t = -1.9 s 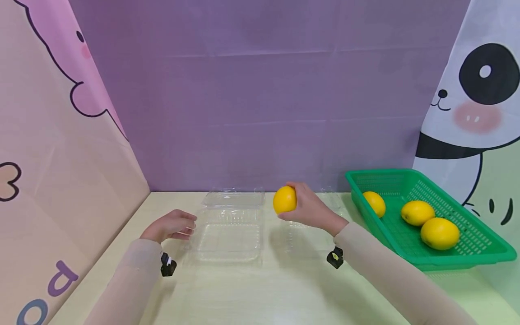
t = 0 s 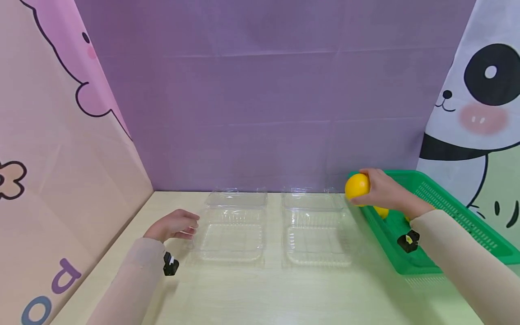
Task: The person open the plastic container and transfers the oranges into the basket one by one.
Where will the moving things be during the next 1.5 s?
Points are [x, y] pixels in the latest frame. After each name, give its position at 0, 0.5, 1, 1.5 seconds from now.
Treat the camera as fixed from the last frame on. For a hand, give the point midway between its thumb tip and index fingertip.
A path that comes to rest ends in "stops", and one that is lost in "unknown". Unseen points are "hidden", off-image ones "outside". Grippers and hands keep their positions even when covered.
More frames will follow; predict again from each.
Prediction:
orange: [357, 188] [373, 191] [383, 197] [389, 205]
right hand: [345, 185] [361, 188] [371, 191] [377, 199]

